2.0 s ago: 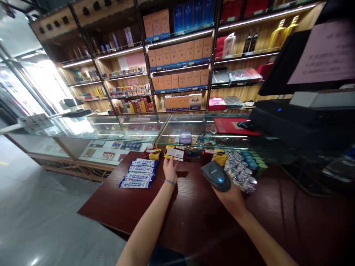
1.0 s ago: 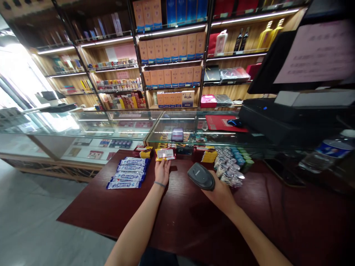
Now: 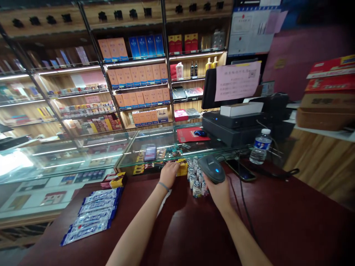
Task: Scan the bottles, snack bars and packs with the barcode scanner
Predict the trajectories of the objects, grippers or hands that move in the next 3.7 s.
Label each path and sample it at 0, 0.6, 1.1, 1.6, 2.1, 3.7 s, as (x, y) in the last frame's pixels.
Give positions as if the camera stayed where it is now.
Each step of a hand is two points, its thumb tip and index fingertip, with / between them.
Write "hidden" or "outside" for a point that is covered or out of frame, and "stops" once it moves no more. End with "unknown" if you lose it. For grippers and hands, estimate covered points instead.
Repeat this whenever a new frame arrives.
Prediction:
black barcode scanner: (211, 168) (212, 168) (205, 170) (177, 183) (174, 187) (173, 195)
red and yellow pack: (114, 177) (114, 177) (114, 177) (114, 177) (116, 177) (140, 179)
left hand: (180, 167)/(180, 166) (181, 170)/(181, 164) (157, 174)/(155, 170) (113, 187)/(115, 180) (116, 184)/(121, 177) (137, 184)/(135, 182)
right hand: (202, 173)/(207, 167) (202, 173)/(206, 167) (196, 177)/(200, 176) (173, 192)/(176, 185) (171, 196)/(174, 187) (175, 204)/(173, 192)

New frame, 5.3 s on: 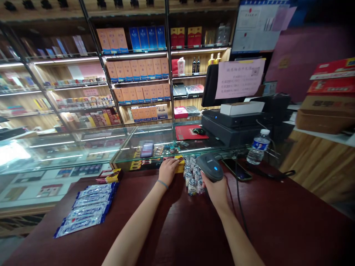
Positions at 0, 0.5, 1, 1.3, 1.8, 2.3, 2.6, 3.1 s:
black barcode scanner: (210, 166) (202, 168) (180, 179) (168, 185) (169, 184) (174, 184) (168, 190) (168, 191)
red and yellow pack: (110, 173) (110, 173) (110, 173) (110, 173) (111, 174) (133, 172) (131, 176) (131, 175)
left hand: (178, 166)/(176, 162) (158, 169)/(155, 163) (110, 181)/(113, 173) (107, 181)/(112, 171) (110, 178)/(116, 174) (132, 174)/(131, 176) (133, 178)/(130, 177) (133, 178)/(130, 176)
right hand: (201, 172)/(203, 168) (193, 174)/(197, 171) unknown

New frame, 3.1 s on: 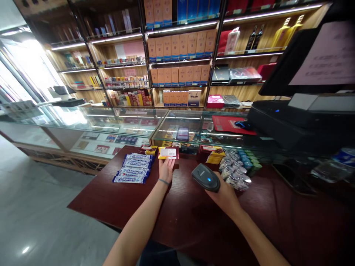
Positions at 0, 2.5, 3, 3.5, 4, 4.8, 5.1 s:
black barcode scanner: (206, 177) (221, 168) (206, 174) (207, 174) (214, 176) (205, 179) (209, 176)
red and yellow pack: (168, 153) (213, 147) stops
red and yellow pack: (149, 148) (149, 148) (149, 148) (150, 148) (164, 149) (171, 152) (171, 151)
left hand: (169, 156)/(166, 154) (161, 155)/(163, 150) (144, 153)/(147, 148) (151, 153)/(153, 151) (163, 150)/(164, 147) (169, 155)/(168, 154) (170, 155)/(167, 156)
right hand: (206, 186)/(206, 174) (214, 174)/(216, 171) (203, 181)/(206, 174) (203, 181)/(206, 173) (207, 181)/(211, 175) (207, 187)/(207, 179) (210, 184)/(211, 177)

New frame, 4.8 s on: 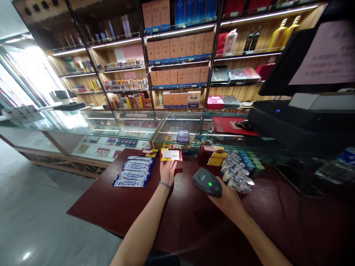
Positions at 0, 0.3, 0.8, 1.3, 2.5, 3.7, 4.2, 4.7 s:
black barcode scanner: (207, 182) (211, 179) (238, 175) (273, 170) (228, 170) (214, 175) (220, 177) (206, 181)
red and yellow pack: (171, 154) (172, 154) (185, 143) (218, 148) (214, 147) stops
red and yellow pack: (150, 151) (150, 151) (150, 151) (150, 151) (150, 151) (155, 151) (169, 154) (170, 154)
left hand: (170, 158)/(168, 157) (170, 158)/(168, 158) (184, 146)/(182, 143) (216, 153)/(223, 150) (159, 158)/(162, 153) (157, 154)/(159, 150) (162, 153)/(164, 151) (166, 157)/(169, 153)

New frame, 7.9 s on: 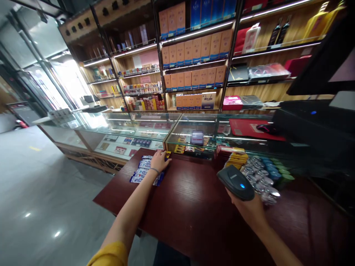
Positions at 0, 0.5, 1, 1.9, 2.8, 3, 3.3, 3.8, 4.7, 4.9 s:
black barcode scanner: (236, 183) (236, 183) (241, 183) (227, 185) (307, 183) (325, 184) (332, 185) (301, 185) (239, 186) (235, 188)
red and yellow pack: (166, 154) (166, 153) (176, 150) (184, 153) (238, 149) (240, 149) (238, 147) (233, 148) stops
left hand: (170, 159)/(167, 153) (170, 156)/(169, 154) (167, 151)/(168, 151) (179, 157)/(176, 155) (239, 153)/(235, 150) (249, 155)/(245, 154) (247, 158)/(245, 153) (210, 160)/(208, 153) (151, 183)/(150, 176) (150, 184)/(152, 177)
right hand: (226, 188)/(230, 186) (226, 188)/(234, 193) (229, 187)/(234, 186) (227, 194)/(228, 185) (282, 181)/(285, 192) (296, 181)/(298, 197) (303, 181)/(302, 198) (275, 183)/(278, 196) (227, 193)/(233, 190) (224, 196)/(230, 187)

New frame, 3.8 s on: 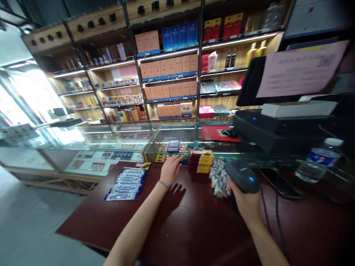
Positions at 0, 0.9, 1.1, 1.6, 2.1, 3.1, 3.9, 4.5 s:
black barcode scanner: (242, 176) (206, 185) (204, 188) (203, 187) (203, 186) (198, 187) (210, 182) (237, 174)
blue and white snack bar: (120, 197) (120, 197) (120, 197) (122, 196) (128, 182) (164, 169) (167, 169) (184, 183)
left hand: (181, 165)/(179, 159) (127, 198)/(126, 190) (127, 198)/(129, 191) (126, 200)/(131, 196) (129, 184)/(136, 178) (157, 169)/(157, 169) (163, 168)/(161, 168) (189, 186)/(192, 187)
right hand: (227, 177)/(231, 188) (196, 193)/(202, 190) (195, 197)/(201, 188) unknown

